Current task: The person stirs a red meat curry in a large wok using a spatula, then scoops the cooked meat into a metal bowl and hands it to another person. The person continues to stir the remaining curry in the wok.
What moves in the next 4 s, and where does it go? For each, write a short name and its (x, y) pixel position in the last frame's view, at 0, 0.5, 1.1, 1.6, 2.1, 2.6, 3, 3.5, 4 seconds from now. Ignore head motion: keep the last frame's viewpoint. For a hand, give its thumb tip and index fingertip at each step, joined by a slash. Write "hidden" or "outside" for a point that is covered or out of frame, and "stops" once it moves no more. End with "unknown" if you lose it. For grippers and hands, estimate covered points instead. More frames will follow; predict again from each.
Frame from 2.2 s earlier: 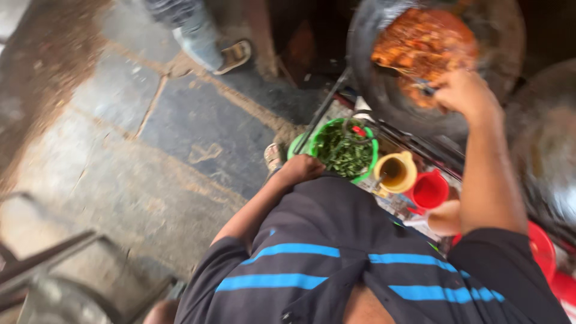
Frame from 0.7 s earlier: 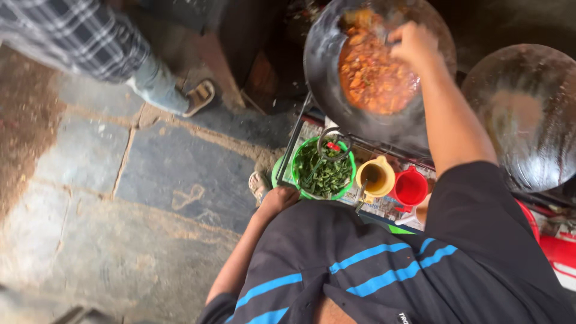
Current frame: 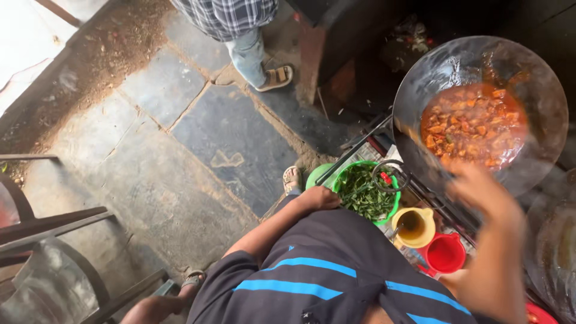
long metal spatula with black handle: (513, 101) (524, 69) (479, 169) (488, 203) (474, 200) (421, 253) (455, 304) outside outside
left hand: (340, 203)/(330, 203) (333, 208)/(325, 208) (343, 203)/(337, 201) (346, 211)/(342, 207) (334, 229)/(330, 225) (301, 270)/(299, 265) (306, 279)/(305, 274) (405, 292)/(399, 290) (470, 272)/(468, 253)
right hand: (454, 190)/(445, 177) (516, 86)/(523, 85) (484, 202)/(486, 181) (460, 228)/(464, 212) (438, 252)/(445, 243) (388, 302)/(394, 295) outside outside outside

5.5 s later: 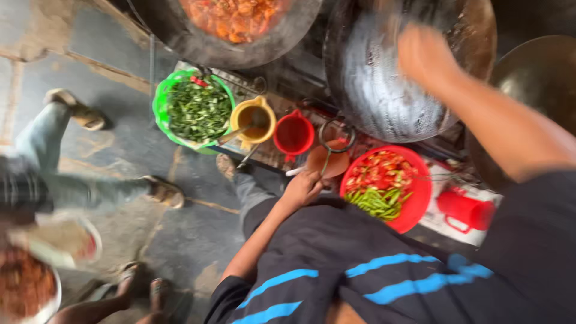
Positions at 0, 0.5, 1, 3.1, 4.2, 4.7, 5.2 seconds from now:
long metal spatula with black handle: (394, 25) (401, 147) (441, 9) (438, 72) outside (372, 130) (395, 56)
left hand: (321, 182)/(318, 180) (319, 182)/(314, 181) (312, 179)/(312, 177) (311, 177)/(310, 178) (302, 177)/(298, 178) (295, 184)/(297, 175) (298, 182)/(302, 167)
right hand: (412, 61)/(412, 48) (436, 176)/(438, 161) (444, 69)/(453, 65) (453, 103)/(465, 98) (425, 54)/(430, 46) (396, 145)/(395, 134) (405, 92)/(408, 85)

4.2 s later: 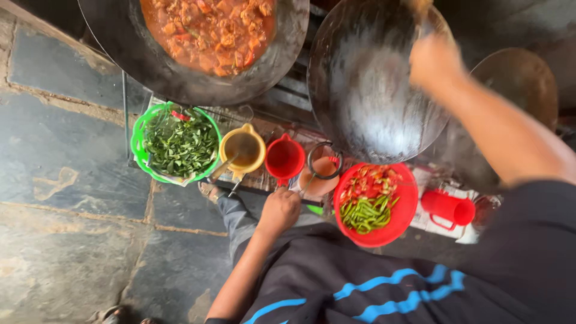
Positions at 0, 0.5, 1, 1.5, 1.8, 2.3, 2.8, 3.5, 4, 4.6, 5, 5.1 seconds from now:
long metal spatula with black handle: (421, 22) (369, 154) (379, 79) outside (374, 76) (290, 140) (309, 184) (301, 97) (322, 108) (313, 213) (313, 192) (314, 183)
left hand: (297, 202)/(294, 204) (290, 209)/(292, 200) (292, 205)/(295, 190) (279, 209)/(278, 187) (258, 229)/(254, 212) (209, 268)/(208, 253) (162, 306)/(160, 292) (148, 240)/(144, 224) (160, 149)/(151, 130) (198, 117)/(181, 122) stops
right hand: (409, 76)/(412, 69) (394, 168)/(391, 157) (392, 112)/(393, 104) (397, 15)/(393, 16) (381, 113)/(363, 108) (282, 198)/(286, 191) (272, 220)/(282, 214) (250, 149)/(260, 147) (265, 152)/(275, 151) (246, 227)/(255, 228) (258, 217)/(265, 218) (261, 213)/(268, 214)

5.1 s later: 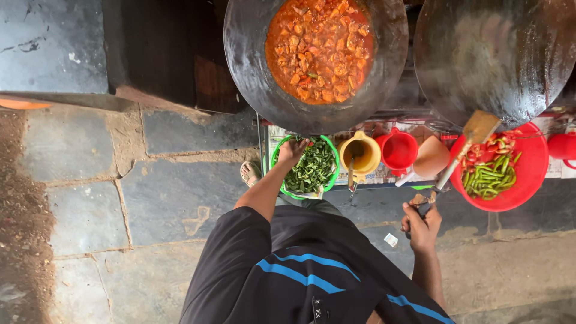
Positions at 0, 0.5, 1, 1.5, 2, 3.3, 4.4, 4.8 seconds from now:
long metal spatula with black handle: (452, 167) (443, 144) (394, 122) (332, 52) (341, 46) (340, 8) (335, 56) (377, 77)
left hand: (313, 136)/(301, 148) (313, 133)/(304, 141) (284, 168)/(277, 168) (292, 201)/(285, 197) (284, 201)/(277, 197) (280, 204)/(275, 194) (271, 203)/(268, 195) (272, 194)/(271, 188)
right hand: (406, 205)/(412, 204) (407, 194)/(412, 190) (427, 152)/(410, 126) (358, 73)/(340, 46) (367, 63)/(345, 39) (361, 42)/(351, 16) (357, 82)/(345, 58) (412, 114)/(399, 84)

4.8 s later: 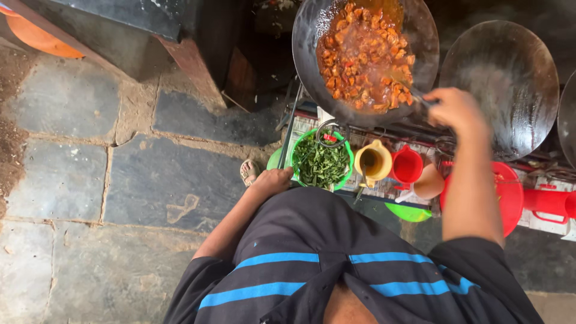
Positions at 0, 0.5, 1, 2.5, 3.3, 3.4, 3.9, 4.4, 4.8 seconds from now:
long metal spatula with black handle: (412, 90) (340, 63) (327, 23) (399, 116) (425, 35) (415, 17) outside (427, 11) (422, 13)
right hand: (437, 124)/(428, 101) (363, 82)/(353, 78) (340, 51)/(336, 50) (419, 130)/(417, 126) (447, 58)/(440, 41) (439, 40)/(431, 22) (423, 9)/outside (448, 18)/(446, 10) (443, 18)/(442, 12)

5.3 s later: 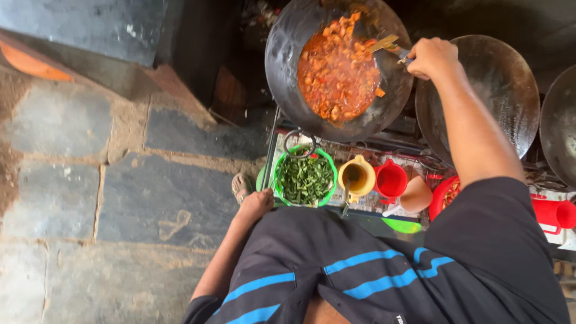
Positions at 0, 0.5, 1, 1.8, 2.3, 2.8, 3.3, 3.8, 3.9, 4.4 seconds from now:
long metal spatula with black handle: (394, 50) (407, 66) (375, 3) (337, 37) (365, 113) (368, 125) (310, 67) (312, 18) (320, 11) (355, 61)
left hand: (273, 196)/(270, 195) (273, 203)/(269, 199) (273, 207)/(269, 197) (270, 207)/(267, 196) (269, 197)/(265, 190) (267, 196)/(264, 188) (262, 205)/(260, 191) (263, 205)/(260, 192) (262, 205)/(260, 191) (267, 202)/(265, 190)
right hand: (414, 69)/(407, 54) (428, 87)/(419, 71) (379, 35)/(385, 26) (341, 70)/(341, 53) (383, 131)/(376, 116) (396, 153)/(387, 133) (325, 86)/(324, 91) (314, 49)/(312, 57) (325, 37)/(322, 42) (371, 91)/(365, 70)

